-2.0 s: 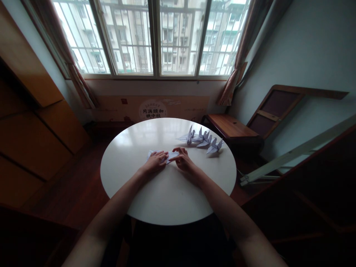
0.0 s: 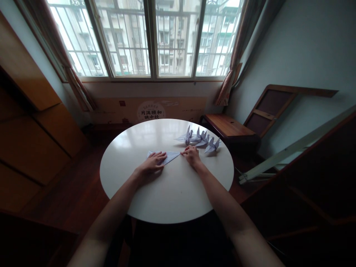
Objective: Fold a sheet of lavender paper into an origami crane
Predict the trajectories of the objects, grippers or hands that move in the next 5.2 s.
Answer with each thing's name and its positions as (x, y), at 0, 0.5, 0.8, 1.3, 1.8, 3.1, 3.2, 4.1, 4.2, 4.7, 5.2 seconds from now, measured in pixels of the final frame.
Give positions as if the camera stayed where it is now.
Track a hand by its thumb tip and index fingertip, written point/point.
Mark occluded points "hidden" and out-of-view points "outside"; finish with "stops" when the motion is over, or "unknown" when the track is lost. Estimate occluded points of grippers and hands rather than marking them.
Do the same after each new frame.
lavender origami paper: (166, 157) (166, 157) (166, 157) (166, 157) (166, 157) (167, 157) (167, 157) (165, 158) (165, 158) (165, 156) (155, 145)
left hand: (164, 166)/(168, 157) (166, 164)/(168, 157) (165, 165)/(168, 157) (164, 165)/(168, 156) (166, 165)/(168, 157) (164, 165)/(166, 160) (164, 165)/(166, 160) (163, 166)/(166, 160) (164, 166)/(166, 160) (166, 161)/(166, 162) (151, 146)/(151, 142)
right hand: (184, 152)/(181, 153) (175, 160)/(166, 163) (175, 161)/(166, 164) (182, 153)/(179, 155) (175, 159)/(167, 162) (179, 156)/(174, 157) (181, 154)/(177, 156) (171, 163)/(168, 158) (171, 162)/(168, 160) (170, 161)/(167, 161) (180, 148)/(180, 142)

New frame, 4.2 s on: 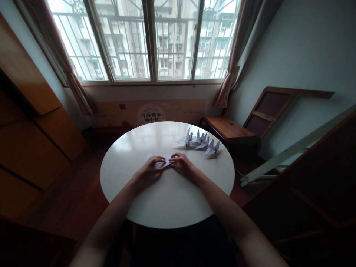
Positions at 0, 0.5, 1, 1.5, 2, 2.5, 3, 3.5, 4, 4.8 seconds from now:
lavender origami paper: (165, 161) (165, 159) (155, 148) (171, 162) (168, 161) (166, 158) (166, 158) (165, 162) (166, 160) (167, 160)
left hand: (164, 169)/(166, 163) (166, 164)/(166, 165) (151, 149)/(151, 145) (161, 160)/(161, 161) (166, 169)/(168, 163) (166, 167)/(166, 163) (166, 168)/(166, 161) (163, 171)/(164, 163) (164, 170)/(166, 160) (165, 170)/(164, 170)
right hand: (171, 165)/(168, 162) (171, 164)/(168, 164) (180, 150)/(180, 145) (180, 150)/(178, 149) (173, 161)/(171, 161) (169, 170)/(169, 164) (170, 167)/(168, 166) (173, 169)/(166, 166) (175, 167)/(167, 164) (173, 168)/(171, 168)

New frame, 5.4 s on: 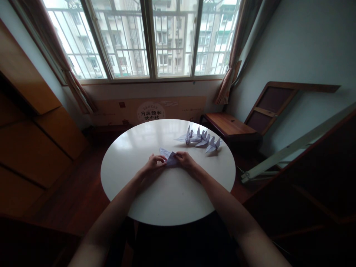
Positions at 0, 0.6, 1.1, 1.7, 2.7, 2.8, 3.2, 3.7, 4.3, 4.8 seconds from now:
right hand: (173, 156)/(176, 160) (173, 157)/(173, 156) (175, 157)/(173, 154) (171, 162)/(171, 156) (175, 156)/(172, 151) (177, 154)/(173, 148) (172, 161)/(167, 162) (176, 156)/(173, 156) (184, 152)/(181, 152) (184, 152)/(177, 148)

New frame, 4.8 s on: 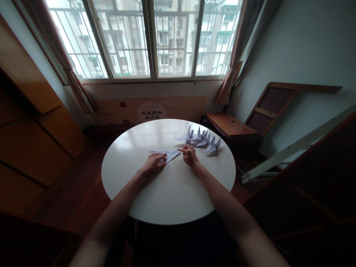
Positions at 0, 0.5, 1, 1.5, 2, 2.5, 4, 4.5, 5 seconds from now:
lavender origami paper: (168, 156) (168, 156) (168, 155) (169, 158) (169, 158) (169, 159) (161, 150) (167, 153) (164, 151)
left hand: (166, 163)/(166, 162) (165, 163)/(167, 162) (163, 160)/(166, 153) (164, 162)/(165, 156) (164, 161)/(160, 150) (161, 156)/(155, 144) (158, 154)/(159, 148) (163, 154)/(167, 153) (159, 150)/(166, 152)
right hand: (184, 152)/(177, 148) (184, 153)/(180, 153) (178, 154)/(178, 151) (178, 151)/(178, 159) (175, 160)/(176, 153) (177, 157)/(177, 155) (170, 163)/(170, 155) (172, 155)/(173, 150) (172, 155)/(171, 149)

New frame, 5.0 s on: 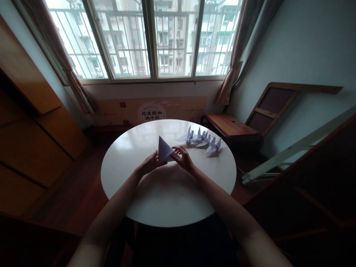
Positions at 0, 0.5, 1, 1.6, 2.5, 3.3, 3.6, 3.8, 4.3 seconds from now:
left hand: (159, 150)/(166, 153) (159, 150)/(165, 152) (162, 154)/(166, 156) (160, 151)/(167, 155) (163, 154)/(163, 154) (160, 157)/(164, 151) (160, 157)/(163, 154) (160, 158)/(162, 157) (164, 158)/(164, 154)
right hand: (172, 155)/(171, 149) (171, 156)/(171, 150) (169, 160)/(169, 155) (170, 157)/(170, 155) (171, 155)/(172, 154) (166, 164)/(164, 159) (166, 161)/(165, 164) (166, 161)/(165, 165) (174, 151)/(172, 150)

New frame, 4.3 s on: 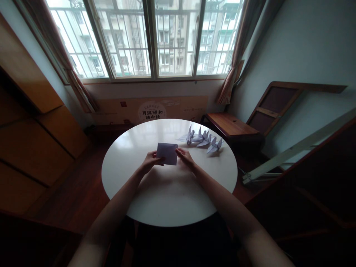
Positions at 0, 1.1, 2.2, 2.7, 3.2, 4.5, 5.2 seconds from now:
right hand: (175, 150)/(173, 150) (172, 160)/(170, 158) (169, 166)/(169, 163) (172, 161)/(170, 160) (177, 156)/(176, 157) (175, 158)/(174, 159) (177, 154)/(178, 158)

